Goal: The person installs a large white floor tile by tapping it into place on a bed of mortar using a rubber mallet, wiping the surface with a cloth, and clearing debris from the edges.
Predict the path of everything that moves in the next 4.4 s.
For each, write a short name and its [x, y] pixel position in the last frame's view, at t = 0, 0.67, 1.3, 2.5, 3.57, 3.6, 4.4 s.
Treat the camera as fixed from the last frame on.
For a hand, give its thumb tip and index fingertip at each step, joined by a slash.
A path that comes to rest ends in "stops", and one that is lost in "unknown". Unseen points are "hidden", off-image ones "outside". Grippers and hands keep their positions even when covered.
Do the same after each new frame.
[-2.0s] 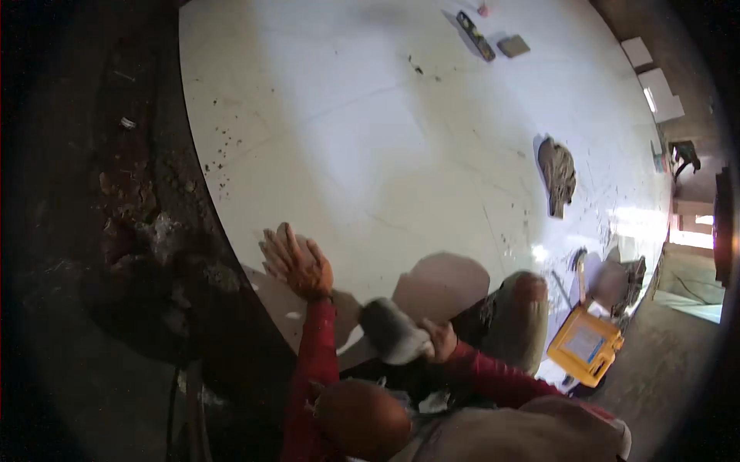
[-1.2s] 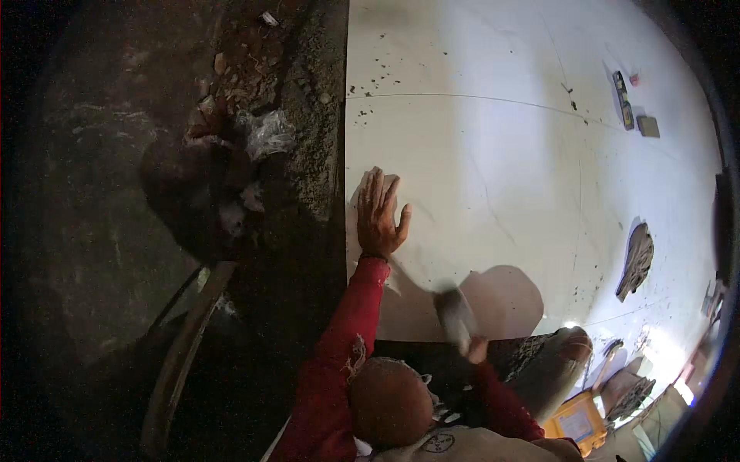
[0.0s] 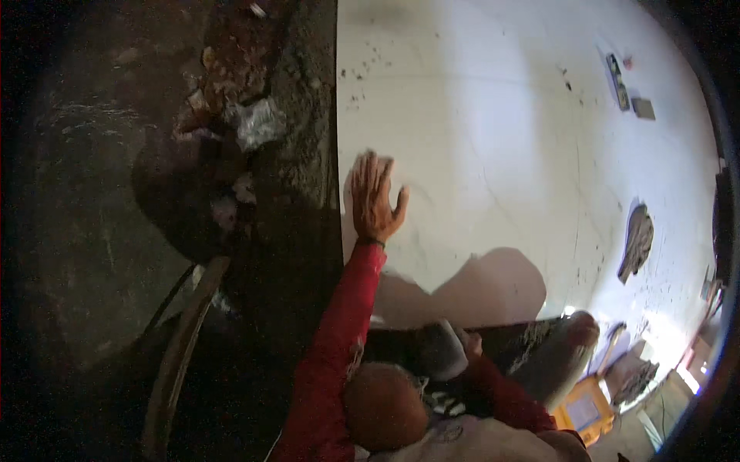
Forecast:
rubber mallet with wooden handle: [446, 349] [416, 300] [437, 246] [485, 270] [463, 350] [476, 357] [499, 346]
left hand: [404, 186]/[389, 159] [401, 182]/[389, 156] [369, 183]/[361, 154] [380, 204]/[360, 176] [387, 274]/[374, 247] [386, 275]/[373, 248] [418, 277]/[421, 249]
right hand: [451, 334]/[453, 330] [433, 332]/[437, 318] [435, 274]/[449, 266] [457, 302]/[466, 297] [445, 358]/[456, 335] [449, 359]/[460, 338] [466, 349]/[472, 340]

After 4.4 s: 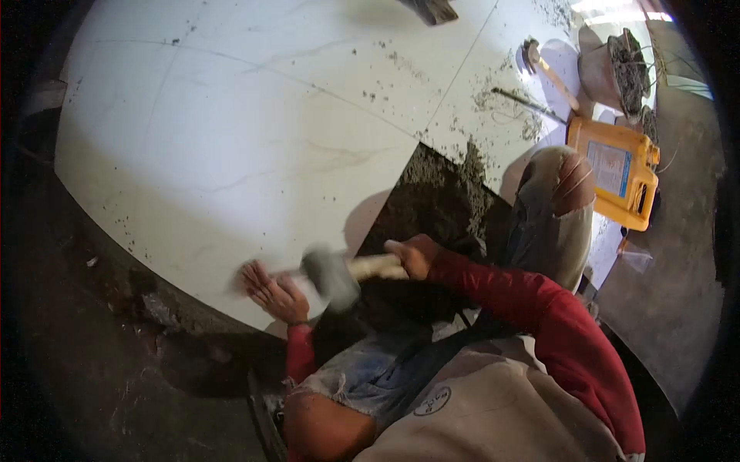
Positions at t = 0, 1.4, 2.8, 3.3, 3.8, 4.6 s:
rubber mallet with wooden handle: [353, 271] [355, 236] outside outside stops
brown wiping cloth: [431, 9] [431, 9] [431, 9] outside [491, 82] [144, 111]
left hand: [281, 276]/[254, 265] [309, 220]/[277, 204] [213, 49]/[187, 43] [274, 65]/[247, 48] [219, 185]/[191, 173] [185, 203]/[160, 205]
right hand: [372, 277]/[379, 257] [385, 284]/[396, 274] [361, 31]/[373, 25] outside [482, 95]/[481, 72] [153, 126]/[158, 117]

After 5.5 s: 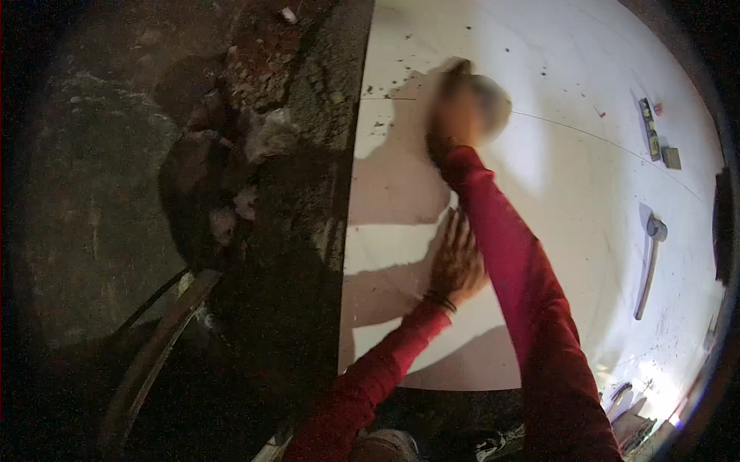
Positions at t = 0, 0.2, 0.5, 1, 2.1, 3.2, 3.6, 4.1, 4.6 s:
brown wiping cloth: [471, 106] [405, 96] [433, 88] [352, 336] [588, 351] [563, 444] [567, 436] [572, 427] [572, 427]
left hand: [496, 249]/[481, 214] [484, 256]/[497, 224] [492, 256]/[485, 232] [271, 365]/[261, 340] [408, 342]/[403, 305] [546, 398]/[563, 389] [579, 249]/[590, 220] [584, 198]/[582, 161] [546, 120]/[545, 93]
right hand: [434, 106]/[456, 90] [390, 106]/[398, 96] [409, 103]/[412, 78] [352, 359]/[336, 345] [597, 340]/[608, 343] [574, 446]/[583, 439] [624, 321]/[630, 313] [628, 292]/[634, 289] [630, 298]/[637, 294]

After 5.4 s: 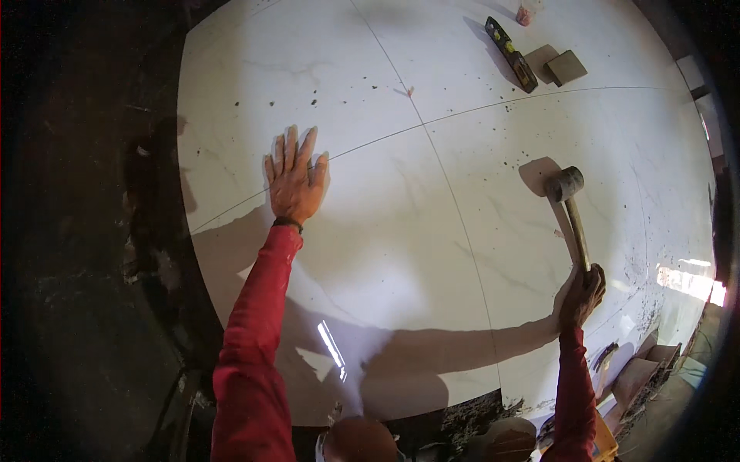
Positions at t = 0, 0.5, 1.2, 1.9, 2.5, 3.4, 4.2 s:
rubber mallet with wooden handle: [573, 217] [571, 228] [557, 230] [600, 296] stops
left hand: [323, 160]/[310, 131] [259, 216]/[236, 193] [192, 218]/[168, 212] [226, 257]/[224, 248] [289, 293]/[291, 283] [362, 316]/[342, 294] [351, 327]/[328, 307]
right hand: [582, 275]/[594, 266] [586, 258]/[596, 252] [546, 261]/[557, 241] [548, 410]/[548, 412] [484, 461]/[472, 461] unknown

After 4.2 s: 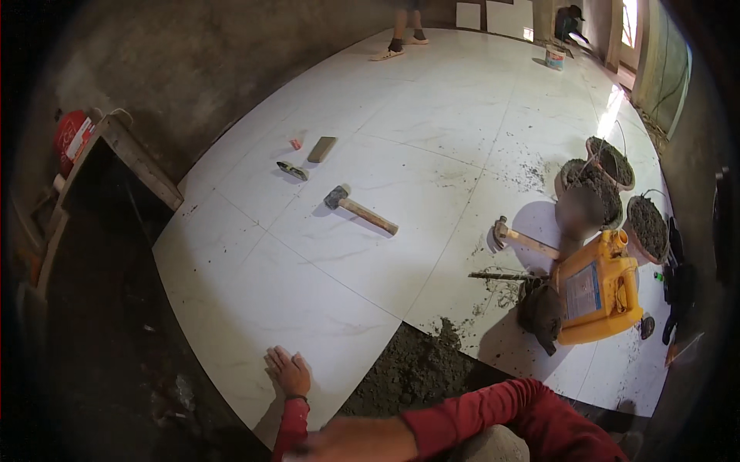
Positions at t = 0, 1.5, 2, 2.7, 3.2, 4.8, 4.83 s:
rubber mallet with wooden handle: [358, 209] [358, 209] [358, 209] [358, 209] [358, 209] [386, 270] [379, 273]
small white cigarette: [294, 454] [500, 348] [551, 367] [482, 334] [432, 307] hidden hidden
left hand: [296, 357]/[276, 350] [322, 338]/[317, 324] [302, 345]/[286, 329] [381, 329]/[368, 304] [408, 346]/[398, 315] [390, 304]/[391, 301] [387, 298]/[391, 297]
right hand: outside/[308, 455] [501, 356]/[504, 356] [542, 358]/[547, 346] [534, 333]/[534, 317] [436, 293]/[437, 289] [403, 311]/[407, 321] [398, 321]/[403, 331]

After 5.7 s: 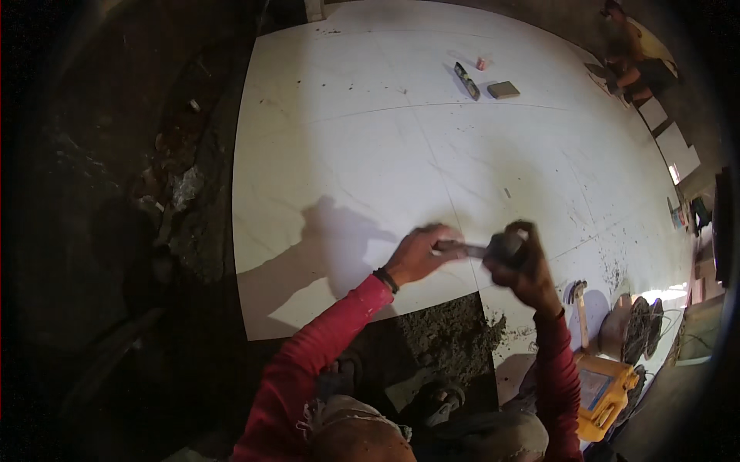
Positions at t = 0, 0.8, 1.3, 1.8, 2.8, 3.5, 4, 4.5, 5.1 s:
rubber mallet with wooden handle: [486, 251] [328, 101] [301, 102] [260, 117] [282, 128] [416, 165] [508, 231] [533, 231] [532, 228]
left hand: [458, 261]/[448, 239] [320, 166]/[292, 148] [308, 172]/[280, 156] [292, 190]/[256, 176] [289, 194]/[253, 179] [379, 139]/[355, 116] [420, 136]/[416, 115] [436, 187]/[439, 159] [441, 185]/[433, 156]
right hand: [494, 254]/[504, 225] [322, 91]/[331, 60] [294, 95]/[296, 67] [256, 117]/[256, 88] [281, 124]/[284, 92] [433, 183]/[462, 137] [534, 251]/[552, 246] [547, 261]/[543, 270] [518, 269]/[518, 269]

